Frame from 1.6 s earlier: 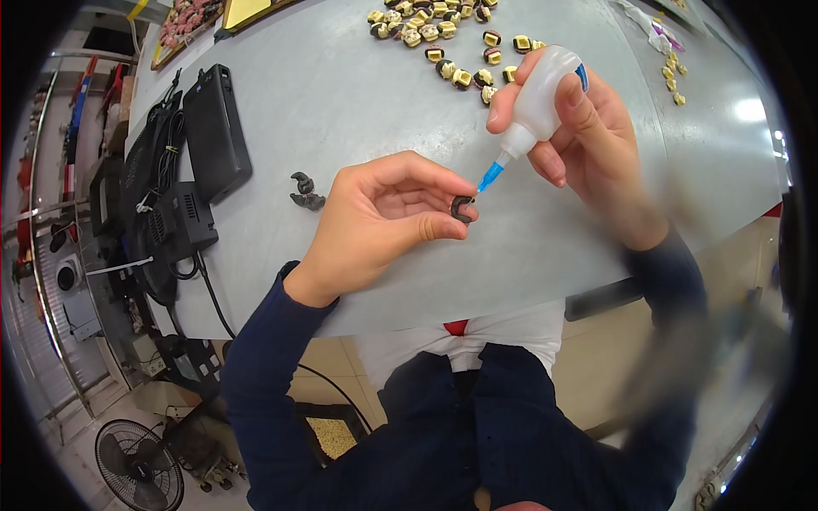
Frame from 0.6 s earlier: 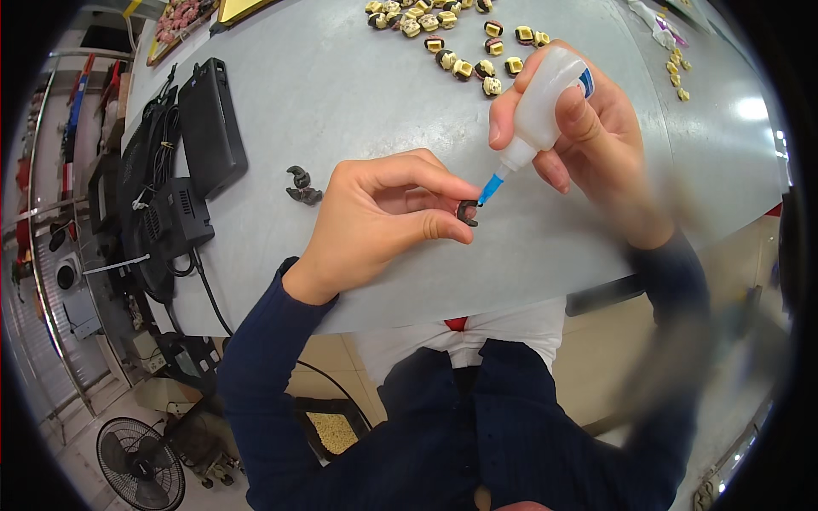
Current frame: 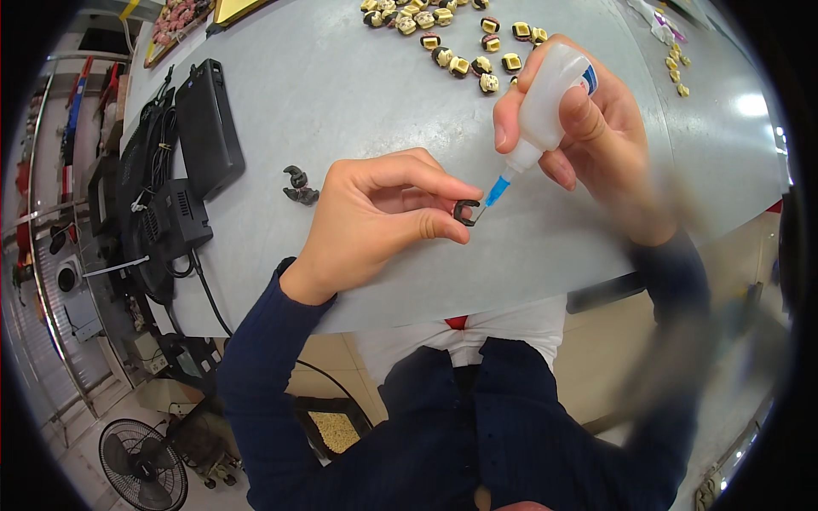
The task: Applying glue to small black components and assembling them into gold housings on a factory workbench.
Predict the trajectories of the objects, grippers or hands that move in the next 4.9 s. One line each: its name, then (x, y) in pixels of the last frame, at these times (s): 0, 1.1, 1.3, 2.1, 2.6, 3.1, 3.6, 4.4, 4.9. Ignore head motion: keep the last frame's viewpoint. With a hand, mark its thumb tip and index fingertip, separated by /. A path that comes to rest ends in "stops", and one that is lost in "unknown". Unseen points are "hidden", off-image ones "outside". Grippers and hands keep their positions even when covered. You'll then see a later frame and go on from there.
glue bottle with blue nozzle: (550, 102) (562, 87) (607, 21) (598, 15) stops
black C-shaped component: (464, 212) (459, 201) (448, 191) (421, 146) (405, 134) (422, 146) (439, 155) (422, 79) (422, 79)
gold housing: hidden hidden hidden hidden (672, 1) (474, 127) (458, 153) (472, 94) (504, 98)
left hand: (459, 232)/(476, 196) (459, 227)/(469, 187) (449, 216)/(458, 181) (422, 168)/(427, 144) (419, 158)/(417, 133) (424, 164)/(413, 130) (437, 181)/(435, 142) (373, 120)/(349, 64) (387, 117)/(390, 93)
right hand: (595, 85)/(521, 86) (599, 65)/(529, 71) (621, 5)/outside (663, 41)/(681, 54) (681, 11)/outside (483, 146)/(471, 122) (473, 155)/(464, 144) (491, 98)/(466, 65) (528, 97)/(490, 69)

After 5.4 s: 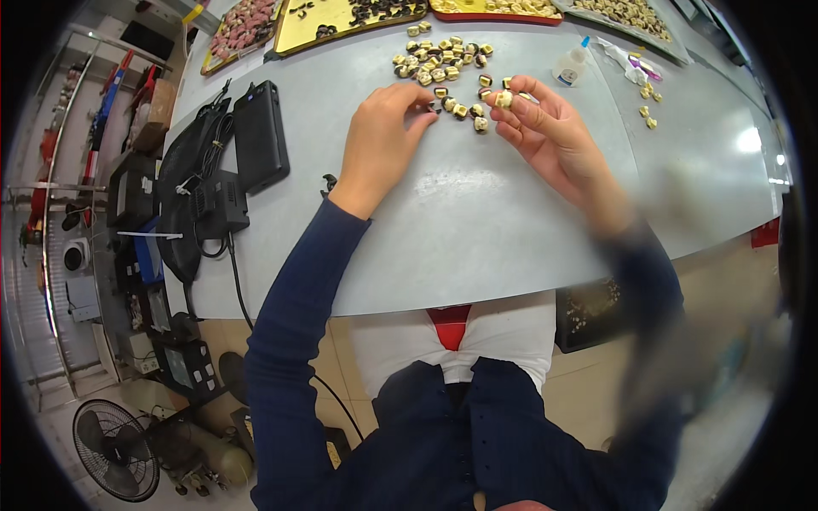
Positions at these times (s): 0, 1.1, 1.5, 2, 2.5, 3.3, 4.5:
black C-shaped component: (432, 107) (423, 119) (430, 123) (424, 119) (451, 114) (470, 127) (506, 99)
gold housing: (504, 98) (506, 95) (506, 95) (506, 94) (479, 117) (476, 130) (511, 97)
left hand: (436, 117)/(433, 99) (422, 129)/(431, 100) (432, 124)/(423, 100) (434, 124)/(423, 117) (447, 123)/(446, 103) (463, 142)/(463, 120) (359, 189)/(358, 184)
right hand: (524, 99)/(506, 85) (522, 98)/(510, 83) (525, 96)/(509, 85) (524, 95)/(509, 86) (500, 116)/(494, 106) (499, 131)/(485, 116) (512, 100)/(497, 82)

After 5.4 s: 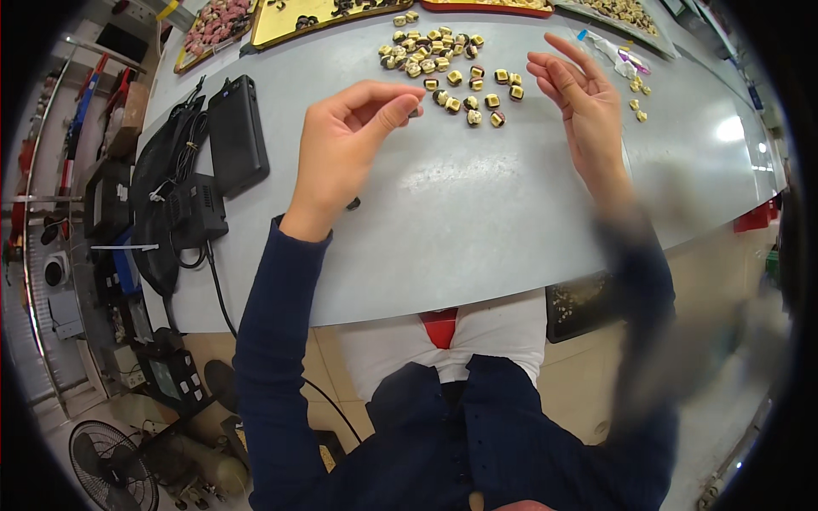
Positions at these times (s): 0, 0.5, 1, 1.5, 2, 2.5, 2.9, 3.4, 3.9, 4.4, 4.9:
glue bottle with blue nozzle: (570, 54) (570, 54) (557, 60) (563, 61) (542, 96) (537, 106) (539, 106) (543, 107) (548, 102) (557, 93) (568, 54)
black C-shaped component: (414, 112) (428, 125) (437, 131) (469, 167) (483, 186) (483, 190) (482, 192) (483, 192) (484, 192) (480, 186) (465, 175)
left hand: (415, 104)/(419, 100) (422, 102)/(438, 112) (431, 124)/(443, 119) (469, 178)/(471, 157) (490, 208)/(489, 179) (486, 208)/(489, 183) (486, 210)/(491, 183) (488, 214)/(492, 181) (490, 212)/(491, 185) (480, 206)/(485, 181) (474, 191)/(473, 170)
right hand: (555, 60)/(547, 39) (589, 61)/(570, 52) (547, 63)/(563, 51) (592, 57)/(559, 41) (572, 70)/(526, 78) (557, 86)/(525, 98) (570, 86)/(525, 94) (573, 90)/(529, 99) (574, 88)/(533, 91) (577, 80)/(540, 83) (558, 58)/(575, 45)

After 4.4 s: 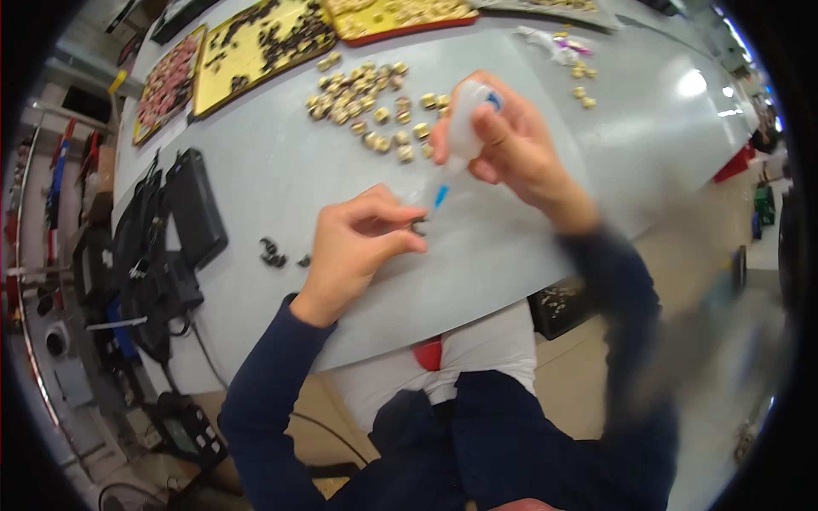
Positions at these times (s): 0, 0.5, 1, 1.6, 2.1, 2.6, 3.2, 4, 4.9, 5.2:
glue bottle with blue nozzle: (468, 121) (494, 63) stops
black C-shaped component: (418, 226) (402, 219) (407, 208) (407, 194) (375, 185) (371, 184) (384, 197) (390, 203) (432, 132) (431, 120)
gold housing: hidden hidden hidden (582, 66) (565, 26) (415, 147) (399, 193) (401, 201) (436, 129) (432, 117)
left hand: (421, 246)/(421, 220) (411, 233)/(408, 212) (411, 218)/(411, 205) (414, 205)/(414, 193) (387, 195)/(383, 181) (386, 198)/(374, 175) (398, 220)/(385, 191) (403, 219)/(393, 192) (320, 210)/(315, 185) (320, 265)/(312, 235)
right hand: (485, 103)/(454, 112) (483, 70)/(500, 51) (510, 61)/(531, 46) (572, 67)/(582, 68) (574, 34)/(567, 20) (427, 150)/(409, 132) (406, 197)/(396, 173) (412, 206)/(400, 176) (437, 129)/(419, 124) (437, 121)/(423, 114)

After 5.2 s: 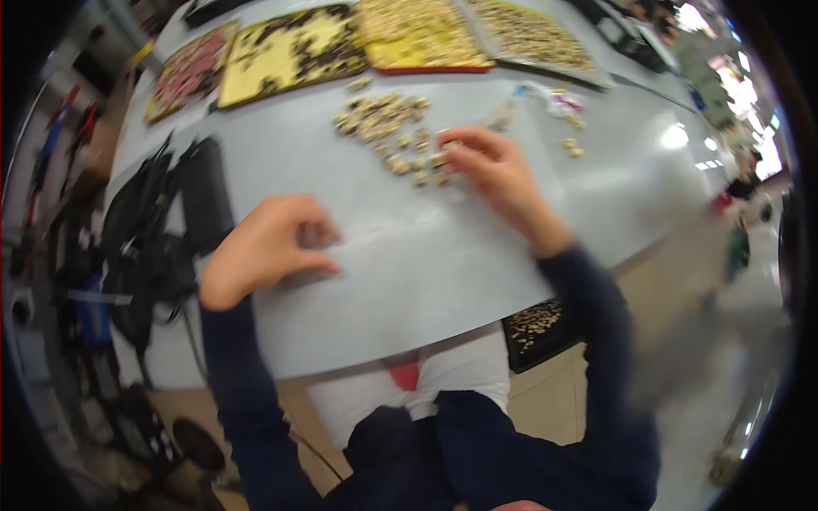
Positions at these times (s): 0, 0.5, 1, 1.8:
black C-shaped component: (319, 264) (325, 265) (368, 215) (357, 177)
left hand: (329, 268)/(325, 239) (322, 273)/(323, 257) (357, 223)/(356, 214) (357, 191)/(355, 170)
right hand: (452, 153)/(439, 145) (459, 152)/(455, 145) (491, 134)/(497, 112) (491, 118)/(523, 104)

